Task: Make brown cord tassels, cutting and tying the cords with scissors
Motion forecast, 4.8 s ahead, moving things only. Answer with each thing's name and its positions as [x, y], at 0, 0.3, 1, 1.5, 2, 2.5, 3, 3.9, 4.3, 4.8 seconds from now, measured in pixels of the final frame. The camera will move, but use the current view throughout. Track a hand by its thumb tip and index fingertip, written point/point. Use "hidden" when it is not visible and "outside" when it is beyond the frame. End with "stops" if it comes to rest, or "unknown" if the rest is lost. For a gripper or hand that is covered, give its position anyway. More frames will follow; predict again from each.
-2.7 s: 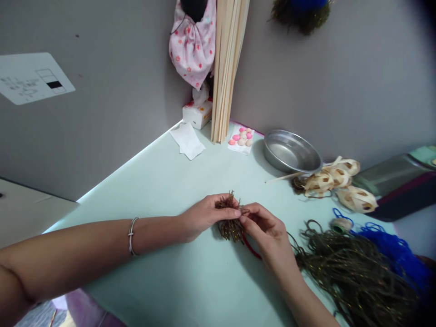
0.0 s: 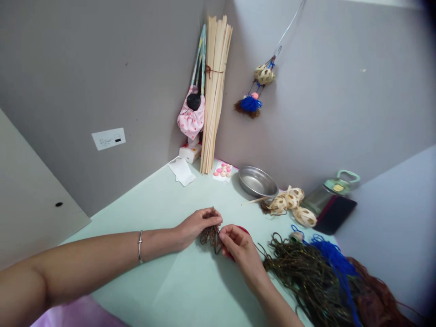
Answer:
brown cord tassel: [211, 233] [218, 238] [220, 238] [226, 235] [233, 228] [234, 227] [231, 243] [228, 248] [229, 250] [224, 254]
left hand: [225, 219]/[221, 221] [227, 223]/[223, 226] [226, 228]/[222, 226] [223, 224]/[222, 223] [221, 209]/[219, 215] [226, 227]/[226, 210] [231, 232]/[226, 229] [232, 245]/[230, 238] [238, 238]/[232, 241] [230, 242]/[226, 247]
right hand: [220, 231]/[222, 237] [228, 233]/[228, 240] [229, 233]/[229, 235] [230, 235]/[230, 234] [238, 233]/[240, 230] [239, 234]/[239, 232] [237, 236]/[226, 245] [245, 242]/[241, 241] [242, 241]/[242, 249] [238, 242]/[237, 249]

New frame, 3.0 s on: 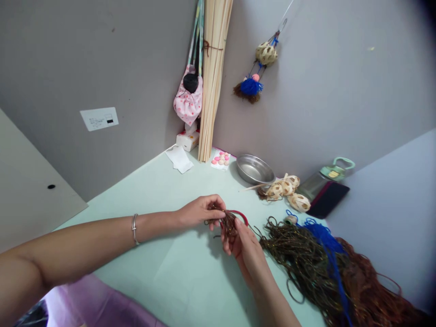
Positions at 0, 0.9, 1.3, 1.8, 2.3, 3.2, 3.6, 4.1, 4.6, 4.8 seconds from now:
brown cord tassel: [229, 224] [226, 228] [227, 230] [222, 234] [218, 241] [219, 236] [220, 237] [217, 234] stops
left hand: [229, 213]/[224, 212] [230, 225]/[228, 220] [236, 219]/[230, 222] [228, 223]/[224, 228] [229, 236]/[224, 232] [230, 226]/[224, 229] [230, 224]/[224, 230] [227, 216]/[224, 221] [226, 219]/[223, 223] [228, 222]/[223, 226]
right hand: [235, 217]/[224, 226] [242, 223]/[238, 222] [240, 222]/[239, 229] [236, 223]/[234, 230] [229, 226]/[230, 239] [225, 228]/[229, 225] [227, 233]/[231, 227] [225, 231]/[229, 227] [230, 231]/[232, 233] [235, 223]/[232, 227]

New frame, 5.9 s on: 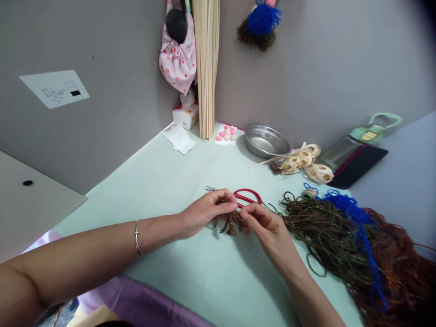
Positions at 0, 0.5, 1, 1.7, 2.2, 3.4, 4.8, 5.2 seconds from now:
left hand: [241, 205]/[236, 207] [239, 204]/[234, 208] [244, 218]/[236, 212] [241, 214]/[234, 216] [240, 202]/[234, 206] [241, 207]/[234, 211] [244, 218]/[237, 213] [243, 214]/[236, 213]
right hand: [241, 211]/[242, 221] [236, 214]/[238, 217] [240, 210]/[242, 218] [238, 214]/[241, 208] [238, 213]/[242, 208] [241, 210]/[243, 206] [243, 209]/[247, 205] [252, 203]/[251, 204]

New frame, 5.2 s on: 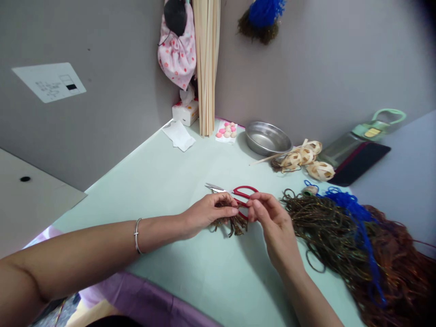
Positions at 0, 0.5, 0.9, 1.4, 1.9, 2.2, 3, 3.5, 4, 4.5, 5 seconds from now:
left hand: [243, 211]/[236, 210] [241, 210]/[236, 210] [239, 206]/[234, 206] [246, 215]/[239, 212] [239, 199]/[230, 204] [240, 206]/[235, 207] [242, 207]/[236, 209] [243, 210]/[236, 211] [241, 211]/[236, 212] [238, 203]/[235, 204] [241, 211]/[237, 210]
right hand: [253, 200]/[251, 200] [241, 206]/[242, 211] [238, 209]/[240, 214] [245, 205]/[245, 209] [237, 208]/[236, 214] [240, 206]/[239, 212] [240, 206]/[240, 212] [238, 207]/[240, 221] [237, 209]/[240, 215] [235, 212]/[239, 217] [238, 209]/[239, 213]

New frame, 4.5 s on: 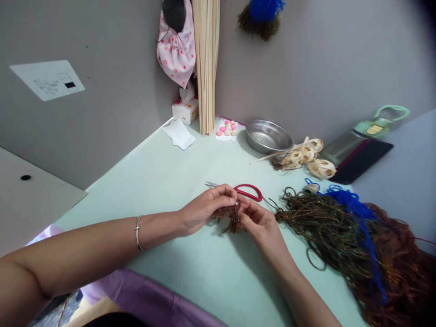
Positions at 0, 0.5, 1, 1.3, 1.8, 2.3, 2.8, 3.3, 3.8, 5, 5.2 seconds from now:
left hand: [239, 201]/[236, 202] [242, 209]/[237, 208] [240, 200]/[235, 201] [244, 212]/[239, 207] [242, 205]/[234, 205] [239, 198]/[233, 201] [240, 205]/[234, 207] [240, 210]/[235, 210] [240, 206]/[235, 208] [243, 207]/[236, 208] [241, 200]/[236, 204]
right hand: [235, 210]/[239, 215] [239, 207]/[240, 211] [237, 206]/[238, 213] [242, 204]/[242, 209] [239, 205]/[241, 210] [236, 206]/[236, 214] [240, 206]/[240, 210] [238, 207]/[241, 205] [238, 207]/[240, 205] [239, 208]/[242, 214] [238, 208]/[241, 214]

